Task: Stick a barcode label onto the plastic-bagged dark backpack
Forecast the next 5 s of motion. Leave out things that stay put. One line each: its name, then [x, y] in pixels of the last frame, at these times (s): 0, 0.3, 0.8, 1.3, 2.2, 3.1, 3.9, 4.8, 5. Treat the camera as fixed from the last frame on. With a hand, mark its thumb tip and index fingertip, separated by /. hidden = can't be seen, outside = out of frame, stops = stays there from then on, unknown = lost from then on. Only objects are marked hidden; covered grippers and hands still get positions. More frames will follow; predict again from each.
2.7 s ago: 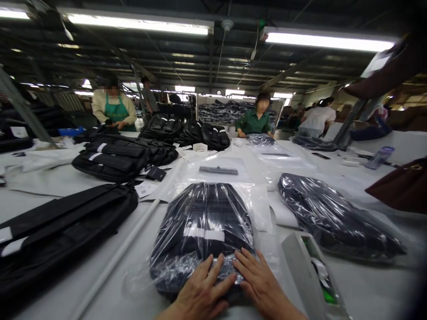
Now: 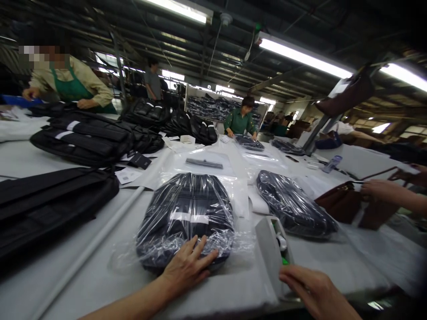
left hand: [202, 271]/[217, 252] [202, 271]/[217, 251] [204, 273]/[217, 253] [202, 272]/[218, 251] [178, 270]/[192, 242] [134, 230]/[132, 243] [161, 266]/[168, 243] [163, 267]/[173, 243] [164, 264]/[173, 240]
right hand: [281, 282]/[279, 284] [224, 239]/[224, 249] [211, 239]/[207, 229] [210, 228]/[208, 226] [186, 244]/[190, 224] [184, 233]/[186, 244] [181, 234]/[184, 242] [187, 225]/[184, 230] [176, 251]/[168, 243]

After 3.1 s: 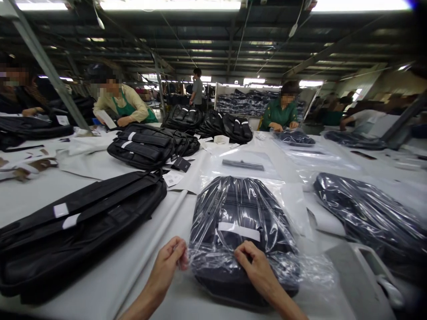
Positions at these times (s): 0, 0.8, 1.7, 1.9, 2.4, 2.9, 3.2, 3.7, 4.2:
plastic-bagged dark backpack: [240, 236] [242, 236] [239, 237] [241, 232] [233, 231] [233, 229] [231, 230] [232, 229] [239, 240]
piece of clear tape: hidden hidden hidden hidden hidden outside outside outside [318, 294]
left hand: [186, 240]/[185, 253] [216, 284]/[221, 259] [216, 283]/[225, 259] [216, 280]/[224, 256] [216, 270]/[220, 253] [216, 269]/[219, 251] [215, 269]/[218, 251] [217, 270]/[221, 252] [217, 285]/[224, 261]
right hand: [236, 249]/[239, 262] [232, 248]/[235, 259] [239, 240]/[236, 246] [231, 271]/[221, 259] outside outside outside outside [315, 307]/[305, 304]

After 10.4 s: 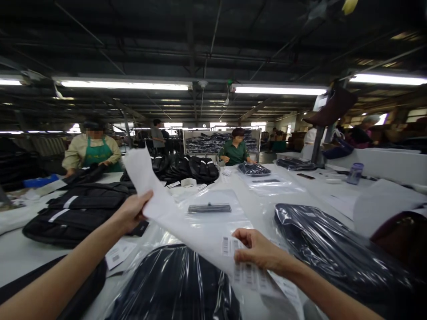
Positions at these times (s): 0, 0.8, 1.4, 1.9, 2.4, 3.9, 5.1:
plastic-bagged dark backpack: [177, 289] [177, 289] [177, 289] [177, 289] [177, 289] [158, 316] [169, 294]
long white barcode label sheet: [204, 240] [246, 277] [266, 283] [269, 288] [272, 298] [261, 272] [261, 272]
small barcode label: hidden [235, 272] [259, 278] [258, 275] [260, 275] [175, 275] [178, 277]
right hand: [233, 259]/[233, 252] [268, 261]/[264, 252] [274, 284]/[278, 261] [277, 267]/[273, 258] [264, 266]/[265, 270] [178, 271]/[178, 281] [183, 272]/[183, 282]

